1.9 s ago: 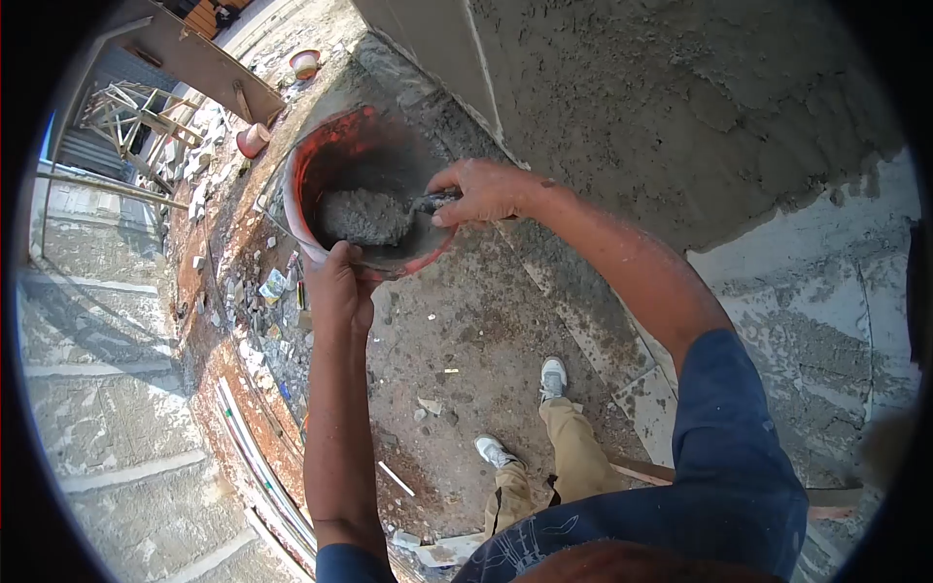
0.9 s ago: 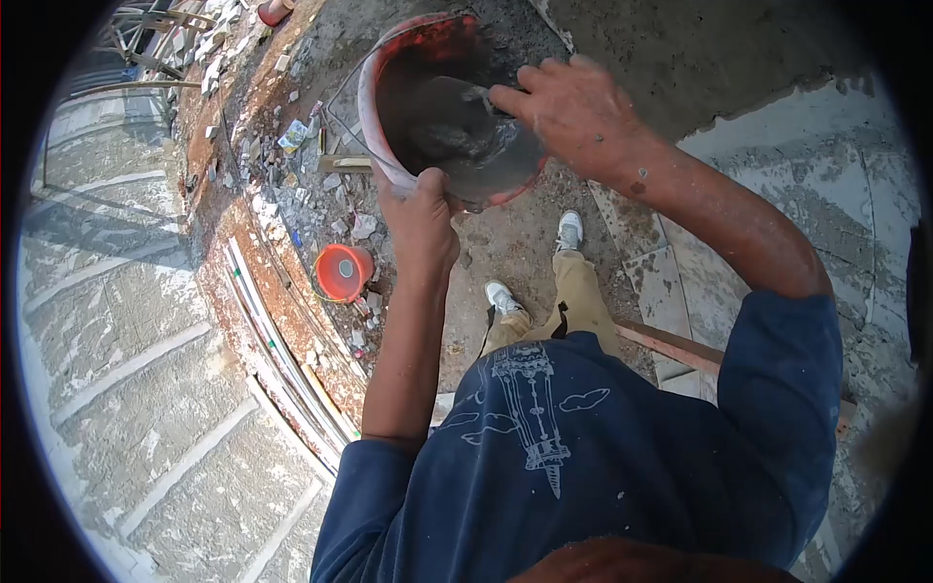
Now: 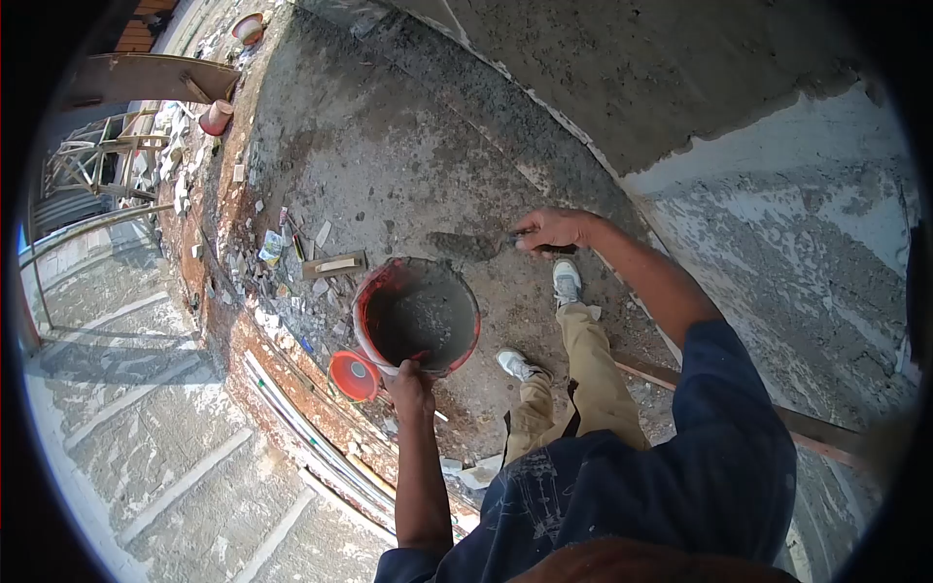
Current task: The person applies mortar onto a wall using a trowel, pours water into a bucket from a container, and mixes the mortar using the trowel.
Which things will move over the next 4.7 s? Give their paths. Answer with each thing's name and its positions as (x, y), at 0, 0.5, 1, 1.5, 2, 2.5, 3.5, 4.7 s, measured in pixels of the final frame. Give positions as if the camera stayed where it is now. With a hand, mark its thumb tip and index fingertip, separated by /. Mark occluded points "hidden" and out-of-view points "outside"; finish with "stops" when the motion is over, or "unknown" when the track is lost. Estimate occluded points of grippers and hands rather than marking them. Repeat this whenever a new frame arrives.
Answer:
mortar-stained red bucket: (417, 318) (463, 222) (389, 205) (365, 261) (438, 272) (452, 189) (352, 240) (448, 259)
black-handled trowel: (493, 242) (564, 160) (446, 107) (386, 280) (578, 79) (449, 210) (387, 161) (584, 163)
left hand: (417, 362)/(402, 342) (451, 281)/(426, 251) (394, 279)/(352, 234) (370, 315)/(352, 299) (435, 310)/(420, 300) (452, 245)/(435, 216) (357, 298)/(329, 265) (440, 297)/(416, 279)
right hand: (517, 246)/(511, 242) (627, 182)/(611, 154) (489, 159)/(465, 137) (421, 286)/(404, 269) (598, 98)/(599, 84) (504, 232)/(481, 214) (428, 185)/(406, 170) (629, 188)/(621, 161)

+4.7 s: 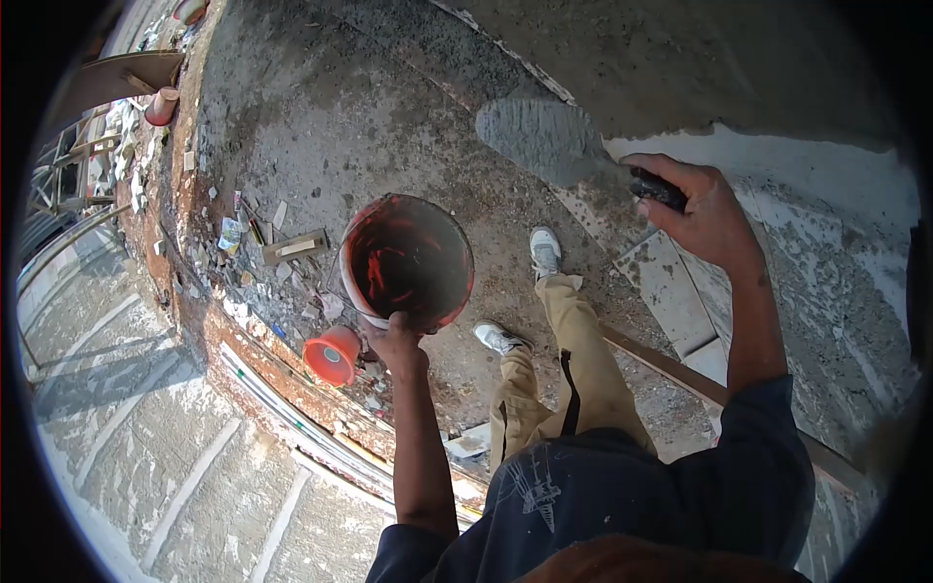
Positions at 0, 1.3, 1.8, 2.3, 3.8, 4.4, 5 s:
mortar-stained red bucket: (408, 264) (298, 345) (378, 375) (378, 385) (436, 454) (363, 449) (353, 438)
black-handled trowel: (583, 157) (338, 383) (636, 151) (639, 310) hidden (340, 436) (351, 430)
left hand: (403, 313)/(374, 291) (316, 420)/(284, 392) (375, 420)/(354, 399) (367, 431)/(359, 418) (439, 467)/(441, 462) (385, 475)/(386, 470) (370, 466)/(368, 459)
right hand: (643, 198)/(634, 158) (391, 396)/(363, 367) (658, 178)/(645, 164) (640, 331)/(649, 327) (582, 414)/(589, 406) (359, 451)/(351, 425) (309, 408)/(306, 397)

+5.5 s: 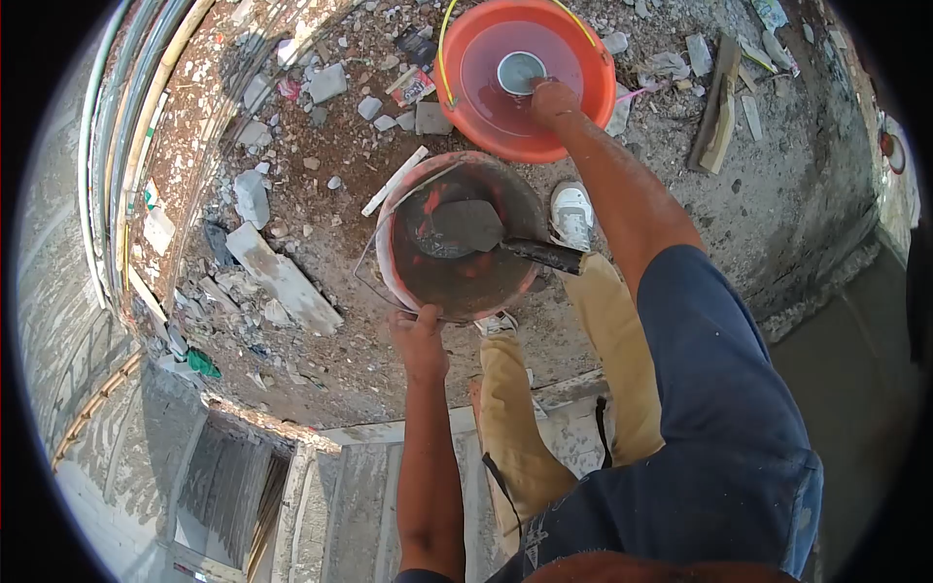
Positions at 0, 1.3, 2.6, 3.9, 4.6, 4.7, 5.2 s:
mortar-stained red bucket: (461, 236) (421, 377) (863, 425) (732, 314) (735, 299) (732, 303) (730, 315)
black-handled trowel: (496, 238) (462, 360) (747, 463) (658, 357) (566, 396) (558, 392) (598, 399)
small round water cup: (520, 73) (733, 371) hidden hidden hidden hidden hidden
left hand: (436, 307)/(421, 287) (410, 445)/(391, 424) (873, 437)/(872, 437) (747, 311)/(744, 301) (763, 313)/(766, 295) (760, 317)/(764, 300) (754, 328)/(762, 315)
right hand: (532, 101)/(534, 82) (727, 415)/(761, 359) (726, 487)/(720, 475) (659, 351)/(650, 354) (576, 386)/(564, 384) (568, 383)/(556, 381) (598, 387)/(594, 396)

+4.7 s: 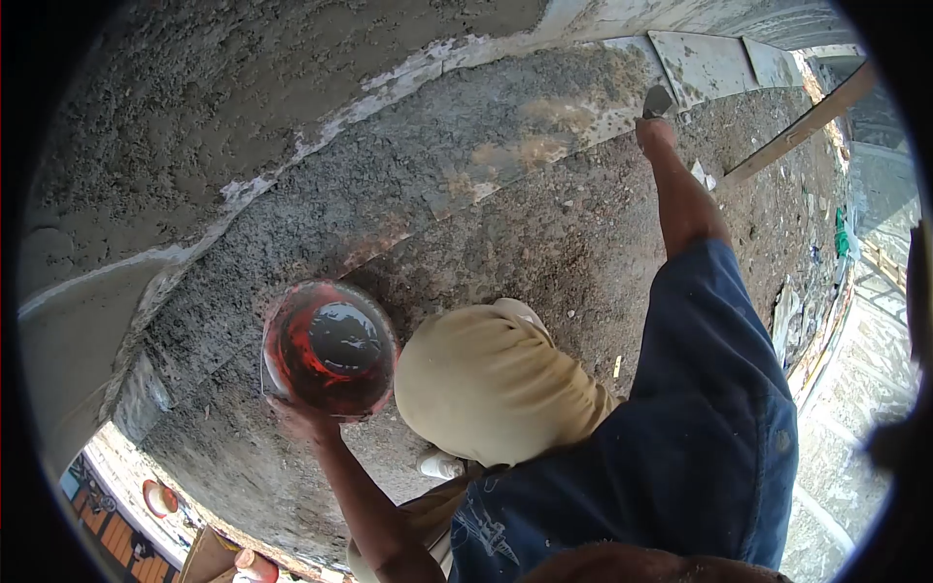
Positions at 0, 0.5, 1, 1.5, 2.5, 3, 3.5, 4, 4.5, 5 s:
mortar-stained red bucket: (331, 350) (334, 345) (339, 344) (339, 332) stops
black-handled trowel: (655, 108) (612, 91) (507, 143) (473, 156) (467, 168) (497, 123) (560, 108) (552, 138) (418, 195) (456, 220)
left hand: (277, 392)/(275, 391) (280, 381)/(269, 388) (292, 395)/(286, 398) (279, 391)/(283, 389) (280, 391)/(289, 388) (281, 396)/(299, 384) stops
right hand: (635, 118)/(647, 122) (615, 132)/(626, 112) (512, 180)/(522, 149) (475, 189)/(482, 165) (465, 197)/(478, 182) (474, 167)/(485, 151) (532, 126)/(540, 122) (544, 180)/(556, 169) (450, 237)/(454, 207) (463, 265)/(469, 249)

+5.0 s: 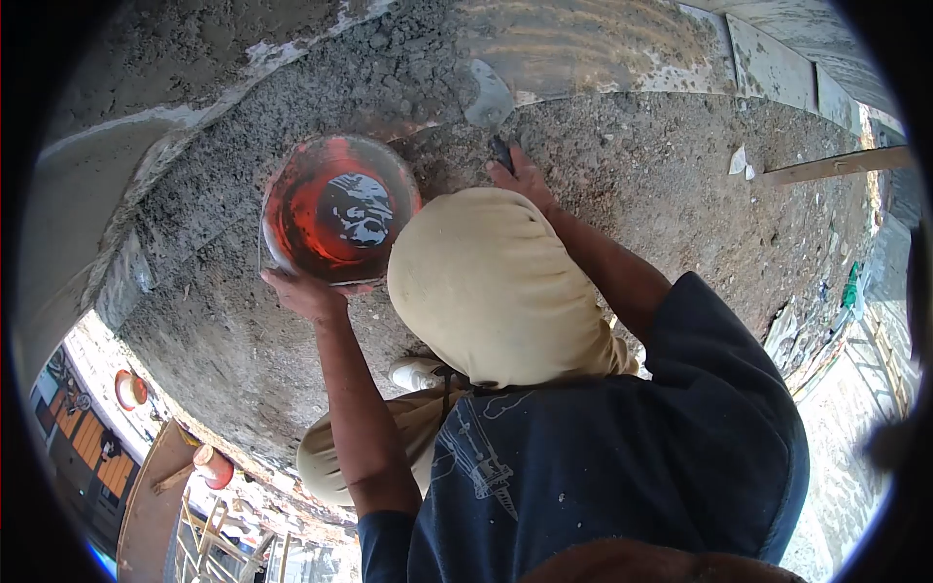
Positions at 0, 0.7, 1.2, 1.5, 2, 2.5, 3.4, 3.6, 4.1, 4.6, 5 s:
black-handled trowel: (493, 117) (481, 37) (569, 165) (570, 158) (471, 92) (468, 160) (433, 86) (435, 87) (428, 94) (462, 59) (568, 152)
right hand: (489, 163)/(498, 150) (469, 71)/(488, 64) (567, 218)/(578, 196) (558, 205)/(570, 192) (479, 151)/(485, 141) (523, 223)/(532, 216) (422, 85)/(431, 87) (424, 90)/(426, 97) (424, 98)/(426, 106) (465, 117)/(479, 99) (558, 192)/(570, 182)

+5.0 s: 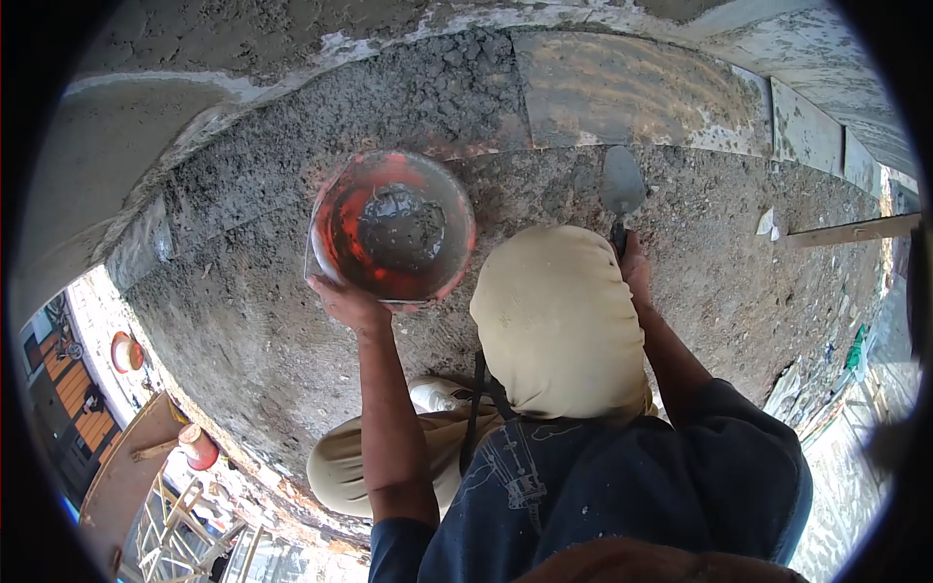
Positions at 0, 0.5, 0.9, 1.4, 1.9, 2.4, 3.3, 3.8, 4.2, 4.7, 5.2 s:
black-handled trowel: (621, 200) (518, 173) (487, 106) (479, 102) (507, 91) (513, 177) (438, 153) (504, 152) (426, 83) (429, 109) (510, 141)
left hand: (320, 264)/(323, 266) (315, 265)/(328, 257) (313, 266)/(334, 251) (319, 259)/(330, 249) (313, 266)/(332, 251) (311, 273)/(343, 258) (307, 257)/(337, 236) (310, 269)/(336, 252) (312, 263)/(340, 244) (309, 263)/(335, 241) (315, 265)/(333, 253)
right hand: (607, 236)/(619, 228) (524, 212)/(522, 216) (471, 106)/(477, 114) (494, 146)/(503, 110) (496, 136)/(512, 118) (544, 183)/(548, 165) (483, 175)/(485, 144) (533, 148)/(533, 125) (426, 89)/(438, 64) (451, 120)/(462, 96) (542, 139)/(546, 118)

